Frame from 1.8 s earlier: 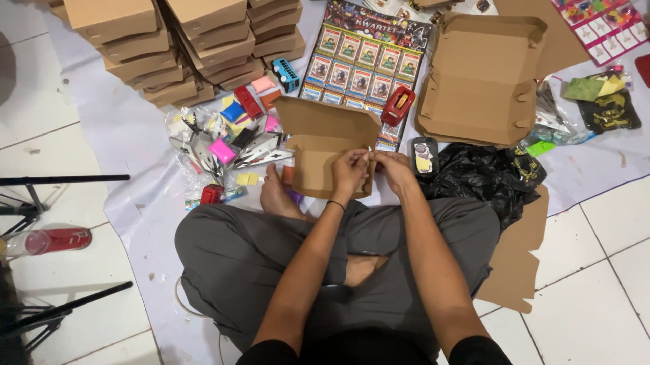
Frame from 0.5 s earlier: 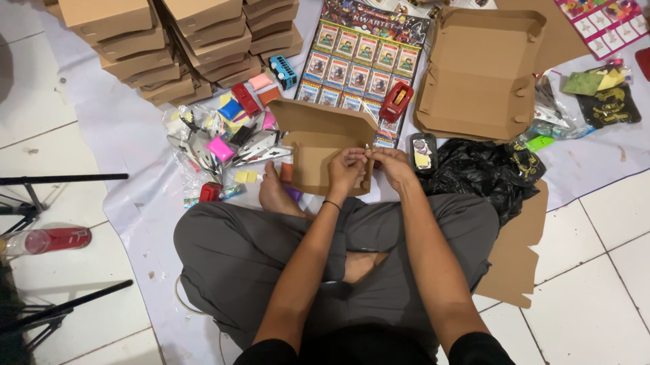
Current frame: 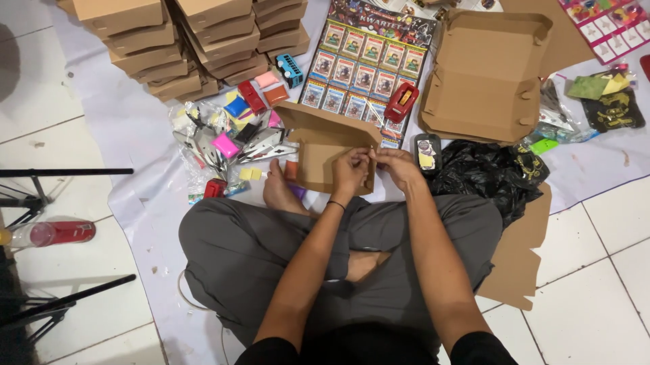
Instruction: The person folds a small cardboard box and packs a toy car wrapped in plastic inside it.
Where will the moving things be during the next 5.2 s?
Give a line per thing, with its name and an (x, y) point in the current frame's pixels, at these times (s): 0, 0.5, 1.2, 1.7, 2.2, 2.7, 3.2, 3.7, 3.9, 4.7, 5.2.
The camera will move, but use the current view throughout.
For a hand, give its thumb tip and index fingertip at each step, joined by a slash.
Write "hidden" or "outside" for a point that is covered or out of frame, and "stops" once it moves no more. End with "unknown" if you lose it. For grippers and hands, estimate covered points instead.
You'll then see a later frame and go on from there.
small brown cardboard box: (328, 145) (329, 143) (328, 143) (330, 144) (329, 144) (331, 144) (330, 143) (332, 142) (330, 144) (362, 131) (354, 137)
left hand: (366, 163)/(368, 153) (364, 156)/(366, 155) (364, 159)/(365, 152) (364, 161)/(367, 150) (367, 161)/(370, 151) (366, 161)/(370, 151) (369, 164)/(369, 159) (363, 159)/(366, 151) (363, 158)/(366, 152) (341, 161)/(339, 161) (318, 164)/(315, 160)
right hand: (371, 156)/(375, 153) (374, 158)/(374, 153) (373, 157)/(373, 156) (371, 156)/(374, 156) (372, 153)/(374, 156) (372, 156)/(377, 159) (372, 154)/(374, 154) (367, 159)/(374, 159) (370, 159)/(374, 161) (392, 146)/(399, 151) (384, 153)/(405, 137)

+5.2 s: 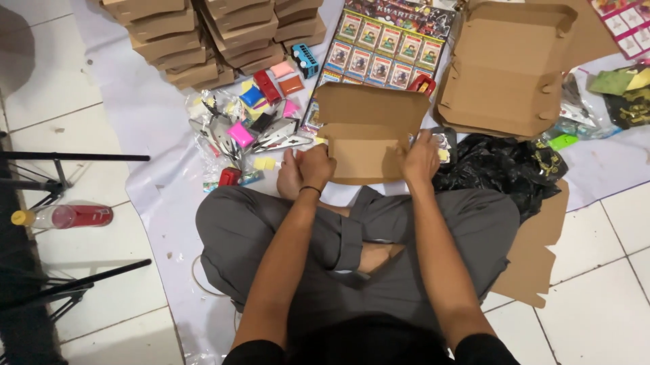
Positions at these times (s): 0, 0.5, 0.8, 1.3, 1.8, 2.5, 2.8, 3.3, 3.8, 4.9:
small brown cardboard box: (369, 134) (368, 133) (371, 135) (388, 142) (386, 143) (387, 150) stops
left hand: (331, 160)/(328, 156) (328, 161)/(328, 161) (327, 159)/(325, 161) (332, 149)/(336, 151) (332, 152)/(333, 152) (332, 149)/(333, 149) (333, 150)/(335, 151) (341, 151)/(336, 149) (341, 152)/(338, 148) (342, 148)/(341, 147)
right hand: (398, 150)/(421, 134) (323, 134)/(322, 127) (319, 130)/(327, 134) (348, 136)/(347, 132) (349, 142)/(349, 135) (346, 150)/(345, 150) (346, 151)/(345, 149) (348, 150)/(346, 149) (345, 144)/(345, 144) (347, 145)/(347, 143)

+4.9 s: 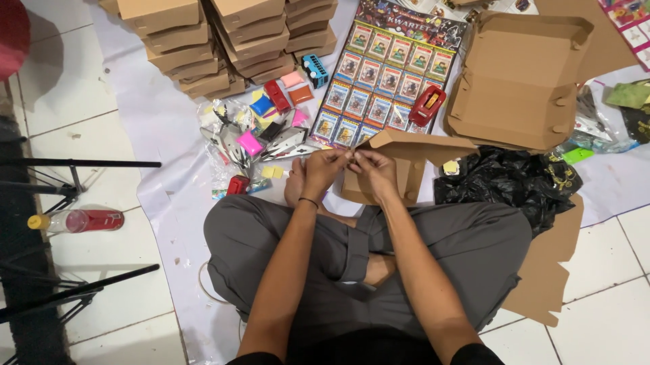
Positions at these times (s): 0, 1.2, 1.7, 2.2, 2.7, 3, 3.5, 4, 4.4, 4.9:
small brown cardboard box: (397, 163) (399, 163) (396, 160) (396, 160) (395, 161) (394, 164) (394, 164) (391, 163) (387, 158) (372, 157)
left hand: (351, 157)/(351, 156) (351, 168)/(349, 158) (351, 167)/(347, 157) (351, 162)/(346, 159) (347, 165)/(347, 159) (348, 164)/(347, 157) (351, 160)/(345, 157) (344, 165)/(341, 167) (345, 167)/(340, 172) (332, 159)/(329, 166)
right hand: (357, 154)/(356, 152) (355, 157)/(354, 156) (350, 158)/(350, 151) (350, 157)/(351, 150) (348, 158)/(350, 149) (350, 157)/(350, 152) (351, 161)/(347, 154) (346, 162)/(345, 155) (347, 168)/(346, 162) (426, 167)/(425, 171)

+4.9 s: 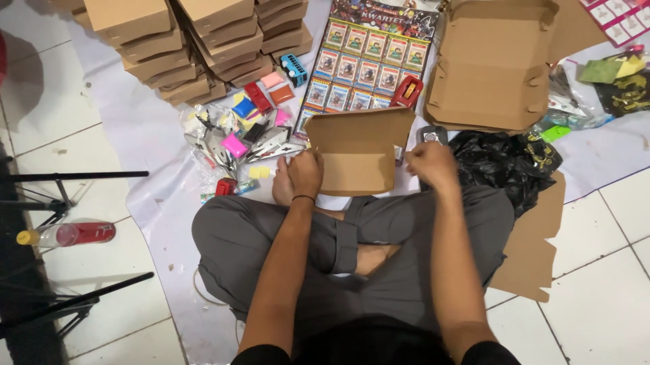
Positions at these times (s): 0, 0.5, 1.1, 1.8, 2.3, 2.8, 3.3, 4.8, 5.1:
small brown cardboard box: (357, 151) (355, 147) (352, 152) (346, 154) (346, 152) (345, 153) (340, 156) (340, 160) (338, 165)
left hand: (319, 156)/(316, 163) (316, 152)/(316, 157) (317, 162)/(308, 163) (394, 136)/(392, 134) (388, 141)/(388, 142) (391, 142)/(389, 145) (385, 146)/(384, 142) stops
right hand: (409, 158)/(409, 161) (410, 127)/(411, 121) (408, 130)/(411, 127) (402, 133)/(402, 131) (397, 134)/(398, 134) (396, 136)/(396, 137) (394, 139)/(394, 138) (389, 140)/(388, 141) (386, 140)/(385, 142)

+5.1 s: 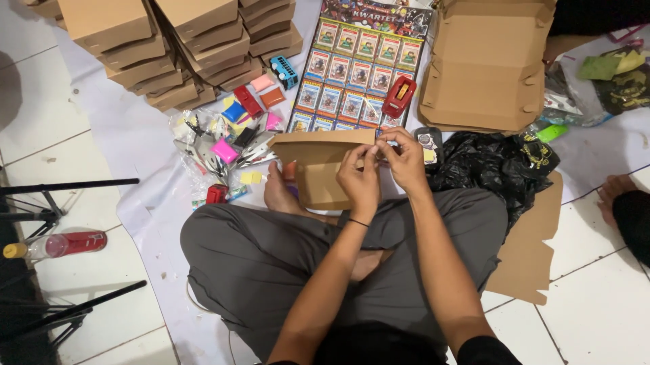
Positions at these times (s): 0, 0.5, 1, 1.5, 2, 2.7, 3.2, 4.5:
left hand: (374, 148)/(372, 146) (376, 146)/(373, 143) (374, 146)/(369, 141) (372, 148)/(369, 146) (375, 148)/(371, 144) (369, 142)/(366, 135) (363, 141)/(362, 137) (380, 136)/(376, 144)

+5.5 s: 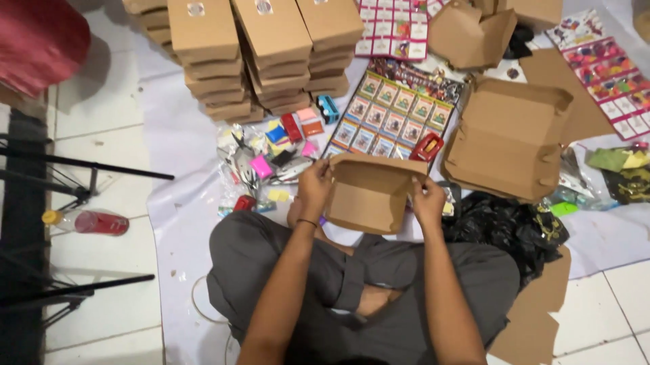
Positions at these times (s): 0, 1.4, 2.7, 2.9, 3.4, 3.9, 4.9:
small brown cardboard box: (370, 192) (388, 184) (382, 189) (381, 191) (390, 198) (390, 188) (385, 190)
left hand: (332, 172)/(330, 164) (350, 170)/(352, 168) (354, 176)/(352, 172) (355, 180)/(353, 175) (357, 181)/(353, 175) (362, 182)/(356, 175) (357, 176)/(354, 172)
right hand: (416, 180)/(416, 182) (363, 176)/(364, 175) (360, 182)/(360, 177) (361, 184)/(362, 179) (362, 183)/(361, 176) (369, 179)/(364, 178) (356, 182)/(360, 183)

